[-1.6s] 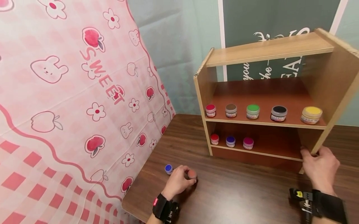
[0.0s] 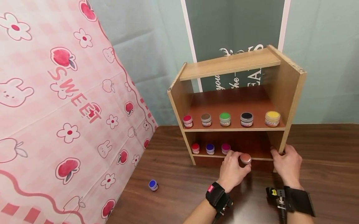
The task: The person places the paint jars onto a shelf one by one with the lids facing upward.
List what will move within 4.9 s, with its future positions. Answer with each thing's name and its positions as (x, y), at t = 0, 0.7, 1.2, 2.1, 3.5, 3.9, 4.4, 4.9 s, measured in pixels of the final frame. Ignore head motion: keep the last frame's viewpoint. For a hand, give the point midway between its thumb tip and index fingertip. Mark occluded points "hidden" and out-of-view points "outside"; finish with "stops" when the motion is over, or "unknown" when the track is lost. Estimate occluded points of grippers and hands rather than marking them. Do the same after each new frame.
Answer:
orange-brown paint jar: (245, 159) (247, 154) (247, 152) stops
left hand: (252, 163) (253, 157) (255, 155) (254, 155) (158, 183) (156, 187) stops

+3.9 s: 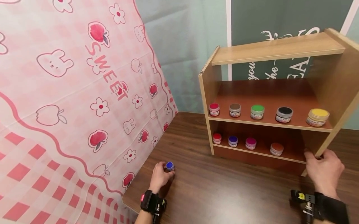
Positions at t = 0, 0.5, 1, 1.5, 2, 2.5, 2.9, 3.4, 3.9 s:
blue paint jar: (170, 167) (170, 167) (170, 167) (177, 164) (211, 163) (266, 171) (297, 171) (306, 166) (308, 159)
left hand: (173, 170) (174, 171) (174, 171) (181, 169) (216, 168) (271, 176) (305, 177) (312, 168) (311, 162)
right hand: (320, 155) (319, 155) (319, 155) (320, 154) (323, 151) (328, 147) stops

